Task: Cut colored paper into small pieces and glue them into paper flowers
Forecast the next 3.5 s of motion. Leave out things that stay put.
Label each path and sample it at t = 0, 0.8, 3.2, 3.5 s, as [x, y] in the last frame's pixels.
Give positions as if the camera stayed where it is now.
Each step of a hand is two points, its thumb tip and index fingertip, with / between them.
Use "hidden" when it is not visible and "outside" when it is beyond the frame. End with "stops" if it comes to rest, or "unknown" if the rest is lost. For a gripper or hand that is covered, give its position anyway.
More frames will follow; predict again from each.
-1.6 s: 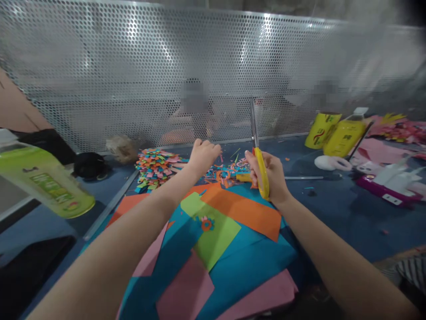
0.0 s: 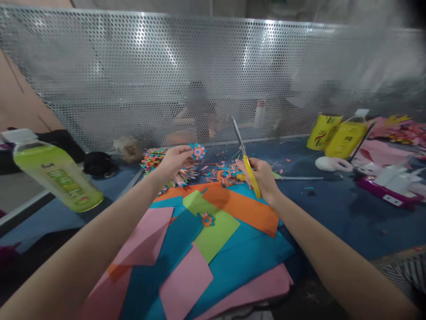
yellow and red handled scissors: [246, 158] [242, 161] [226, 177] [227, 181]
blue and pink paper flower: [197, 152] [150, 132] hidden hidden
pink paper sheet: [146, 236] [146, 236] [131, 251] [103, 235]
left hand: [195, 151]/[196, 151] [150, 129]/[151, 118] [142, 235]/[157, 212] [138, 217]/[147, 187]
right hand: [235, 160]/[242, 171] [233, 165]/[241, 174] [231, 184]/[234, 188] [217, 185]/[226, 191]

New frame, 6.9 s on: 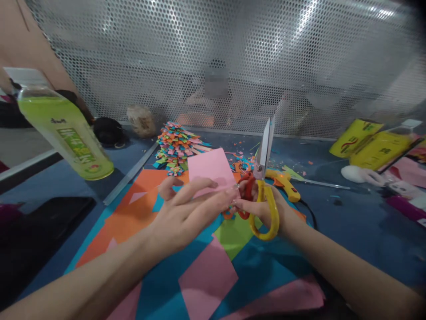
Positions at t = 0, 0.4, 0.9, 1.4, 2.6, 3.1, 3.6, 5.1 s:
yellow and red handled scissors: [260, 178] [261, 181] [261, 182] [263, 191] [263, 190] [261, 193] [264, 185] [261, 195]
pink paper sheet: [212, 175] [227, 183] [221, 188] [237, 181] [237, 184] [233, 189] [230, 178] [234, 181]
left hand: [212, 203]/[226, 193] [220, 203]/[233, 181] [219, 200]/[220, 169] [223, 204]/[223, 168] [220, 203]/[228, 176] [220, 204]/[231, 178] [218, 201]/[224, 177] [221, 210]/[217, 169]
right hand: [233, 200]/[239, 198] [229, 205]/[243, 199] [226, 207]/[243, 199] [232, 202]/[242, 200] [229, 201]/[242, 202] [226, 208]/[242, 206] [235, 203]/[245, 198] [230, 211]/[242, 211]

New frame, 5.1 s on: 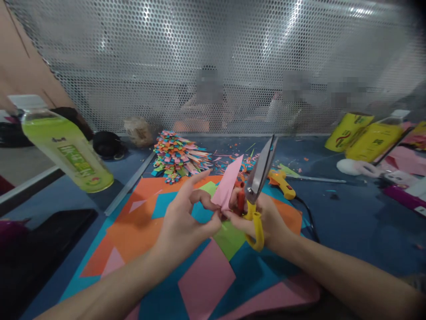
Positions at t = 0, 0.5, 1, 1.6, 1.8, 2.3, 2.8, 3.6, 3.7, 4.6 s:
yellow and red handled scissors: [253, 196] [253, 187] [259, 185] [255, 180] [254, 180] [243, 194] [237, 195] stops
pink paper sheet: [227, 184] [229, 188] [219, 186] [207, 173] [207, 176] [164, 148] [171, 153] [172, 154] [172, 154] [179, 160]
left hand: [216, 213]/[210, 174] [219, 209]/[209, 170] [219, 205]/[197, 171] [199, 184]/[192, 192] [207, 190]/[205, 190] [170, 165]/[168, 171] [175, 173]/[171, 182] [177, 173]/[173, 181] [177, 173]/[173, 181] [181, 176]/[178, 185]
right hand: [224, 213]/[235, 212] [227, 207]/[236, 205] [227, 210]/[231, 209] [226, 200]/[239, 196] [226, 199]/[239, 194] [225, 200]/[235, 195] [223, 208]/[233, 208] [224, 207]/[236, 210] stops

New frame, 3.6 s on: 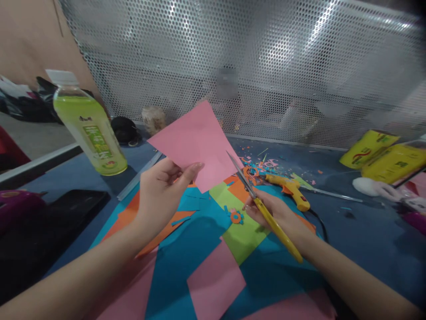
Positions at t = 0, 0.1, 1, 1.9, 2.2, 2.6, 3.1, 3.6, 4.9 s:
yellow and red handled scissors: [254, 196] [254, 196] [253, 197] [252, 195] [250, 199] [254, 197] [249, 208] stops
pink paper sheet: [196, 146] [196, 146] [202, 152] [208, 155] [171, 133] [196, 152] [207, 176] [208, 175] [206, 170]
left hand: [199, 166]/[194, 173] [199, 166]/[193, 174] [201, 170]/[198, 178] [204, 171]/[200, 182] [170, 150]/[172, 161] [185, 152]/[184, 159] [196, 165]/[192, 175] [197, 165]/[196, 173] [194, 163]/[189, 176]
right hand: [240, 207]/[251, 212] [240, 207]/[252, 212] [239, 208]/[252, 213] [238, 209]/[256, 217] [239, 211]/[252, 215] [242, 207]/[251, 210] [241, 221]/[260, 222] [240, 222]/[264, 223] [243, 218]/[259, 222]

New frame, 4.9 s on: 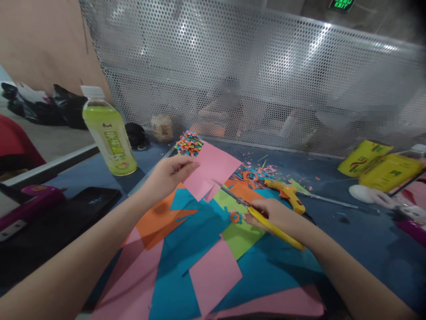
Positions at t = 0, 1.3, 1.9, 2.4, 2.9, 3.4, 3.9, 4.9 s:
yellow and red handled scissors: [248, 206] [248, 201] [250, 194] [256, 195] [256, 197] [263, 195] [268, 191] [271, 188]
pink paper sheet: [210, 170] [182, 178] [177, 182] stops
small pink paper strip: hidden [208, 210] [212, 208] [236, 219] [240, 223] [243, 217] stops
left hand: [199, 166]/[194, 177] [183, 177]/[182, 163] [214, 211]/[221, 197] [242, 216]/[236, 190] [244, 224]/[240, 193] [244, 221]/[236, 194] [246, 222]/[239, 195] [243, 221]/[239, 196]
right hand: [242, 217]/[256, 222] [244, 206]/[260, 212] [245, 200]/[260, 206] [235, 216]/[244, 203] [237, 218]/[243, 208] [240, 214]/[248, 203] [241, 210]/[249, 201] [244, 211]/[252, 204]

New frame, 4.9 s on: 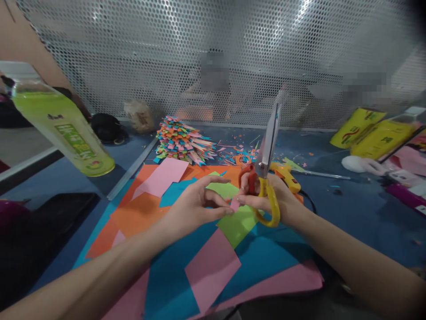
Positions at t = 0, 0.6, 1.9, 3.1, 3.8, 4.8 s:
yellow and red handled scissors: [263, 172] [254, 179] [252, 177] [242, 194] stops
small pink paper strip: [235, 204] [229, 206] [216, 179] [208, 170] stops
left hand: [235, 212]/[230, 184] [232, 208]/[228, 184] [217, 182]/[215, 180] [208, 174]/[203, 178] [206, 174]/[202, 177] [204, 173]/[202, 177]
right hand: [236, 201]/[244, 192] [230, 205]/[235, 199] [233, 195]/[237, 190] [228, 216]/[234, 207] stops

